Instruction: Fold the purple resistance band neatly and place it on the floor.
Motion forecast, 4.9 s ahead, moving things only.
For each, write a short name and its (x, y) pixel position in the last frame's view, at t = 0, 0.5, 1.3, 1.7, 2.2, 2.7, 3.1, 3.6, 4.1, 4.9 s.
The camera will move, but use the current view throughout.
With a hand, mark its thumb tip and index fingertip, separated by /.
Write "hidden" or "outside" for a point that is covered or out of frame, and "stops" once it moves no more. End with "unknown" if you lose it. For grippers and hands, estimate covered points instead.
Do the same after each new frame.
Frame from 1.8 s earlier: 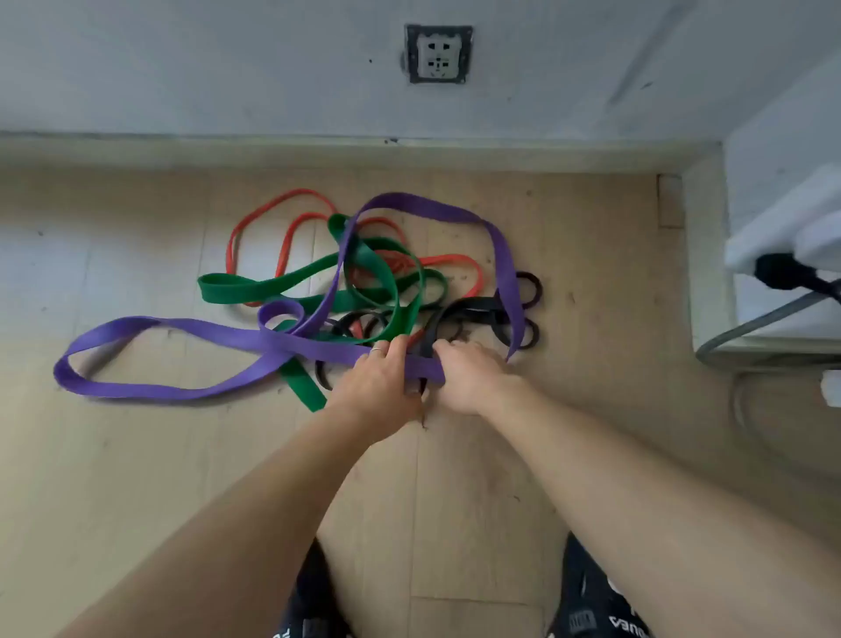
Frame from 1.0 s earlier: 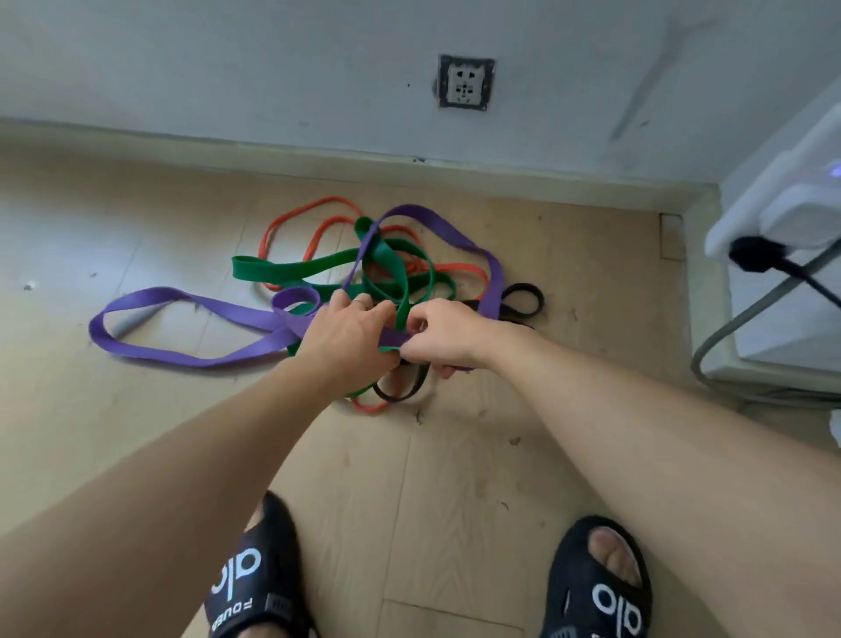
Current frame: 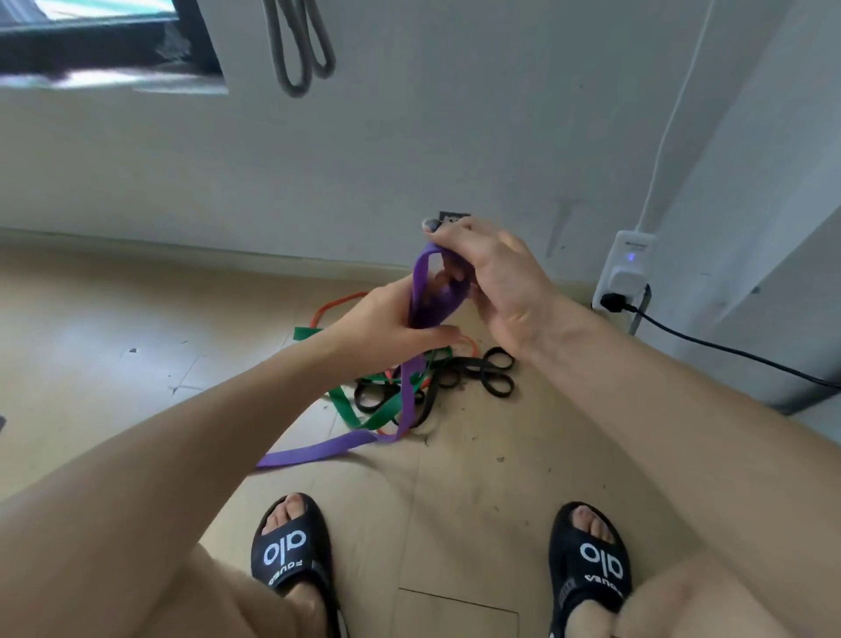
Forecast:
purple resistance band: (427, 313) (438, 290) (426, 290) (430, 298) (431, 288) (419, 283) (389, 357) (434, 278) (434, 279) (443, 274)
left hand: (460, 330)/(452, 315) (452, 311)/(430, 303) (455, 311)/(433, 292) (437, 331)/(425, 319) (459, 308)/(435, 303) (416, 301)/(390, 300) (445, 303)/(427, 299) (393, 294)/(395, 281) (433, 292)/(431, 284) (438, 293)/(437, 280)
right hand: (424, 230)/(446, 248) (466, 265)/(487, 251) (442, 252)/(419, 236) (466, 213)/(481, 222) (433, 237)/(426, 264) (482, 254)/(493, 258) (416, 249)/(428, 278) (486, 245)/(493, 257) (429, 238)/(443, 272) (438, 238)/(450, 267)

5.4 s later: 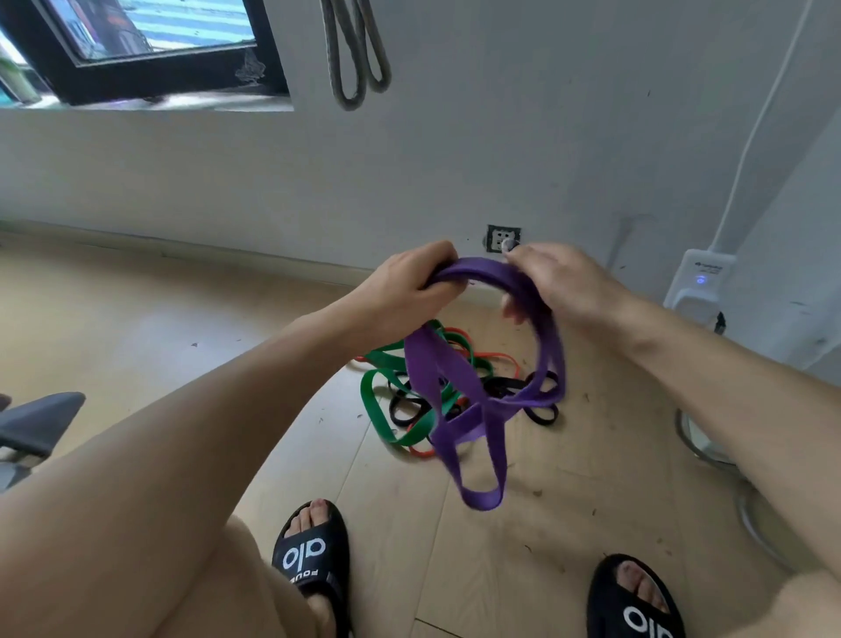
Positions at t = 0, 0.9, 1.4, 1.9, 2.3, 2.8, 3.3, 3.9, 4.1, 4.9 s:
purple resistance band: (484, 270) (480, 309) (479, 295) (488, 294) (493, 310) (459, 309) (456, 317) (486, 308) (489, 301) (496, 281)
left hand: (456, 280)/(451, 285) (471, 314)/(472, 304) (477, 340)/(469, 329) (472, 309)/(445, 325) (486, 314)/(462, 323) (464, 354)/(462, 339) (468, 360)/(458, 348) (468, 332)/(459, 343) (467, 340)/(472, 330) (415, 314)/(408, 309)
right hand: (501, 243)/(498, 287) (463, 261)/(463, 322) (482, 256)/(543, 289) (500, 261)/(559, 295) (478, 275)/(505, 316) (470, 305)/(500, 326) (473, 309)/(477, 317) (492, 288)/(511, 304) (507, 279)/(527, 297) (509, 261)/(530, 285)

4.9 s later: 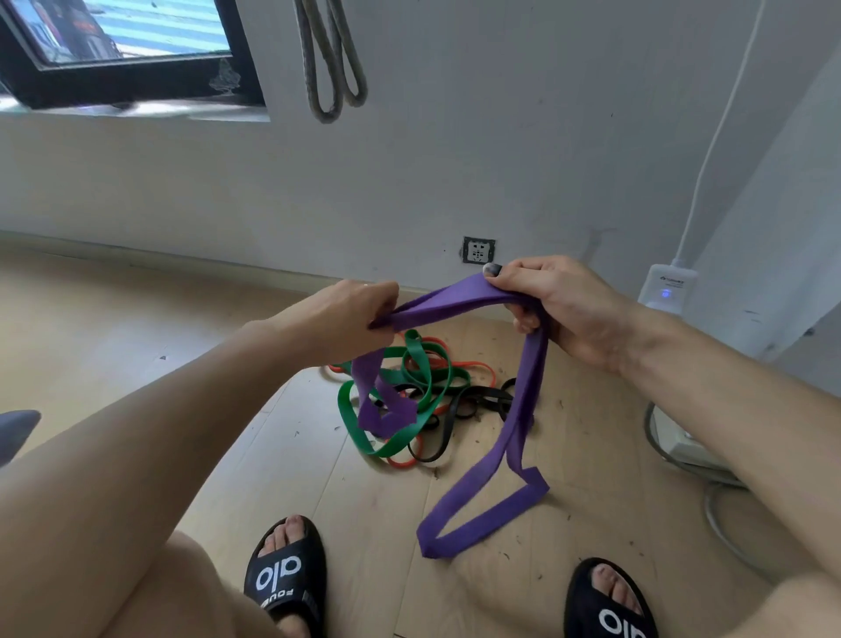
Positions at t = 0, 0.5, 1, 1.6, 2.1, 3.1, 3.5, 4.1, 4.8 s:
purple resistance band: (470, 292) (478, 279) (483, 273) (483, 316) (472, 360) (445, 351) (453, 337) (498, 291) (516, 318)
left hand: (391, 325)/(385, 319) (417, 345)/(446, 343) (460, 350)/(457, 344) (379, 357)/(399, 337) (424, 368)/(429, 353) (395, 336)/(390, 354) (377, 367)/(382, 376) (350, 387)/(368, 386) (356, 374)/(366, 362)
right hand: (483, 273)/(502, 296) (476, 262)/(469, 294) (482, 256)/(467, 271) (512, 305)/(528, 313) (449, 333)/(466, 351) (447, 387)/(443, 387) (453, 363)/(458, 367) (521, 315)/(525, 316) (513, 340)/(530, 340)

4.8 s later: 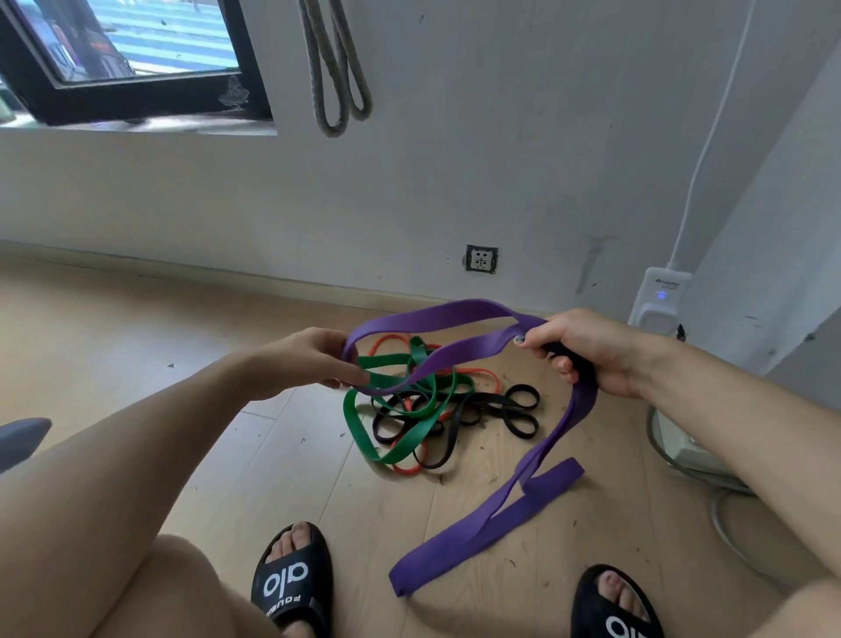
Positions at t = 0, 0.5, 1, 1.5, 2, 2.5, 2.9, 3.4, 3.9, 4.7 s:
purple resistance band: (519, 325) (496, 343) (498, 419) (479, 325) (497, 386) (470, 309) (442, 309) (456, 384) (444, 386) (421, 330)
left hand: (363, 381)/(372, 369) (315, 354)/(305, 346) (466, 392)/(472, 350) (389, 351)/(392, 339) (469, 374)/(468, 319) (443, 312)/(442, 307) (465, 384)/(451, 359) (468, 356)/(446, 322) (483, 370)/(465, 335) (424, 363)/(414, 352)
right hand: (516, 347)/(533, 347) (507, 370)/(523, 364) (472, 395)/(461, 382) (521, 351)/(518, 330) (487, 322)/(473, 282) (494, 349)/(487, 317) (464, 307)/(464, 279) (447, 288)/(450, 249) (436, 291)/(435, 244) (511, 263)/(528, 224)

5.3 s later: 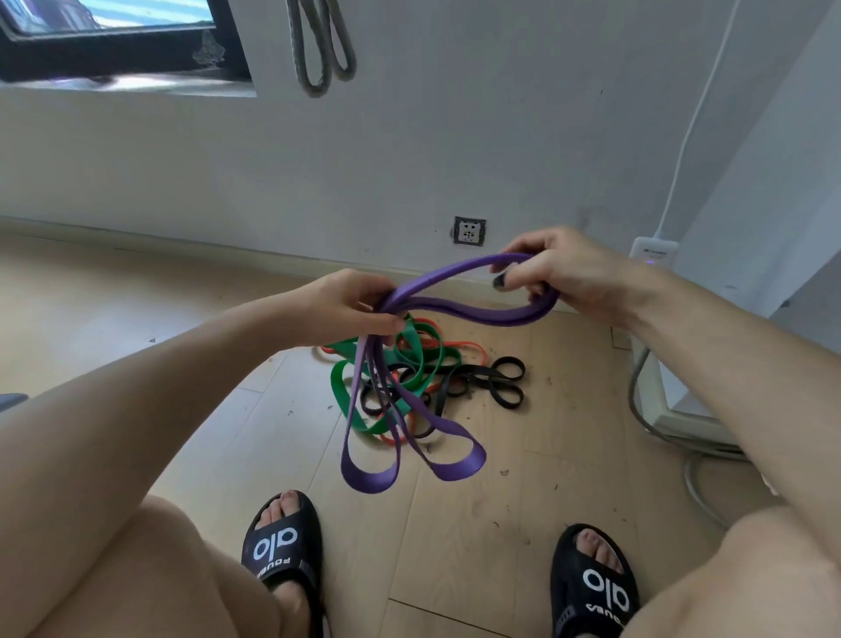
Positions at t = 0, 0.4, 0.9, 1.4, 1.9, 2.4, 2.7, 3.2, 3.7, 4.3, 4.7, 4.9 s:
purple resistance band: (398, 303) (419, 314) (416, 298) (410, 275) (425, 291) (440, 285) (446, 284) (373, 337) (244, 359) (230, 436) (214, 441) (212, 448)
left hand: (399, 325)/(405, 319) (415, 346)/(431, 315) (422, 333)/(428, 314) (424, 291)/(425, 285) (446, 327)/(426, 313) (452, 334)/(444, 300) (449, 346)/(438, 308) (338, 364)/(351, 363) (157, 386)/(181, 374) (177, 460)/(179, 446) (188, 494)/(164, 466) (160, 506)/(155, 482)
right hand: (501, 292)/(491, 273) (487, 209)/(493, 161) (478, 161)/(502, 133) (475, 225)/(480, 219) (464, 181)/(467, 149) (497, 131)/(502, 107) (504, 121)/(508, 99) (520, 260)/(510, 246) (385, 326)/(374, 329) (311, 379)/(310, 377) (284, 377)/(286, 352) (255, 434)/(229, 395)

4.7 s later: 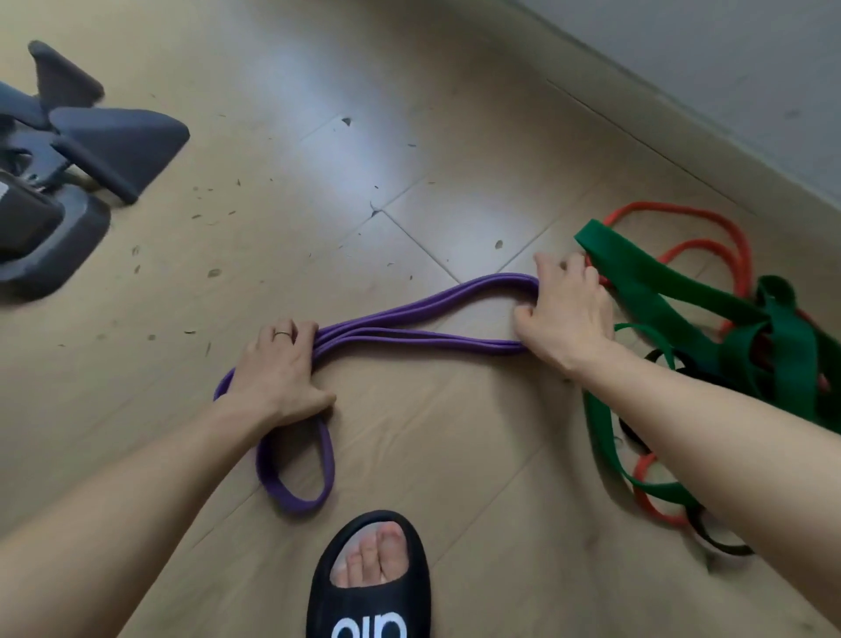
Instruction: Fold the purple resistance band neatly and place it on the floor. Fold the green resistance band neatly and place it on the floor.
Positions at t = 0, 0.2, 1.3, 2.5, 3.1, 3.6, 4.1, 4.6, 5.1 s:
purple resistance band: (381, 329) (371, 330) (384, 306) hidden hidden hidden hidden hidden hidden
green resistance band: (723, 342) (723, 342) (723, 342) outside hidden hidden hidden hidden hidden
left hand: (332, 396)/(313, 335) (295, 391)/(297, 352) (361, 355)/(341, 295) unknown
right hand: (525, 302)/(543, 257) (445, 368)/(430, 282) (472, 307)/(478, 267) unknown

